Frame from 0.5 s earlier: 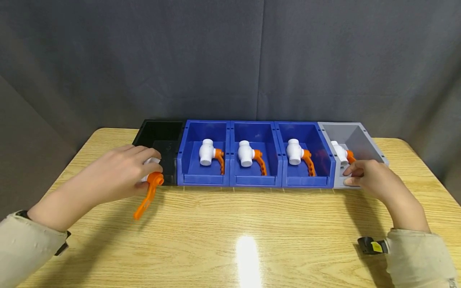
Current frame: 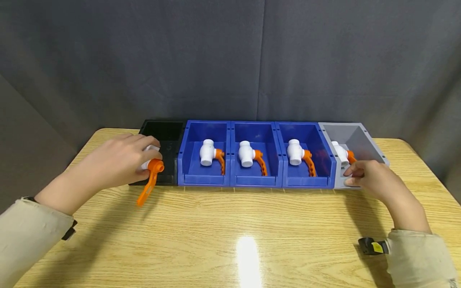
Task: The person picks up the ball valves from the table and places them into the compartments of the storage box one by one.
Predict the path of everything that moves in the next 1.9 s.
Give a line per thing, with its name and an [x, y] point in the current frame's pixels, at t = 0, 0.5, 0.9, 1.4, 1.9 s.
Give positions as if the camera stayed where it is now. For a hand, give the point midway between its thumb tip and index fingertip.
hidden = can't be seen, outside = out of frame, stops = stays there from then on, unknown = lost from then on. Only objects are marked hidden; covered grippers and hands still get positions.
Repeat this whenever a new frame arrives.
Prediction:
white ball valve with orange handle: [153, 164] [155, 152] [157, 147] [159, 144] [168, 144]
left hand: [160, 165] [162, 154] [165, 148] [166, 145] [174, 144]

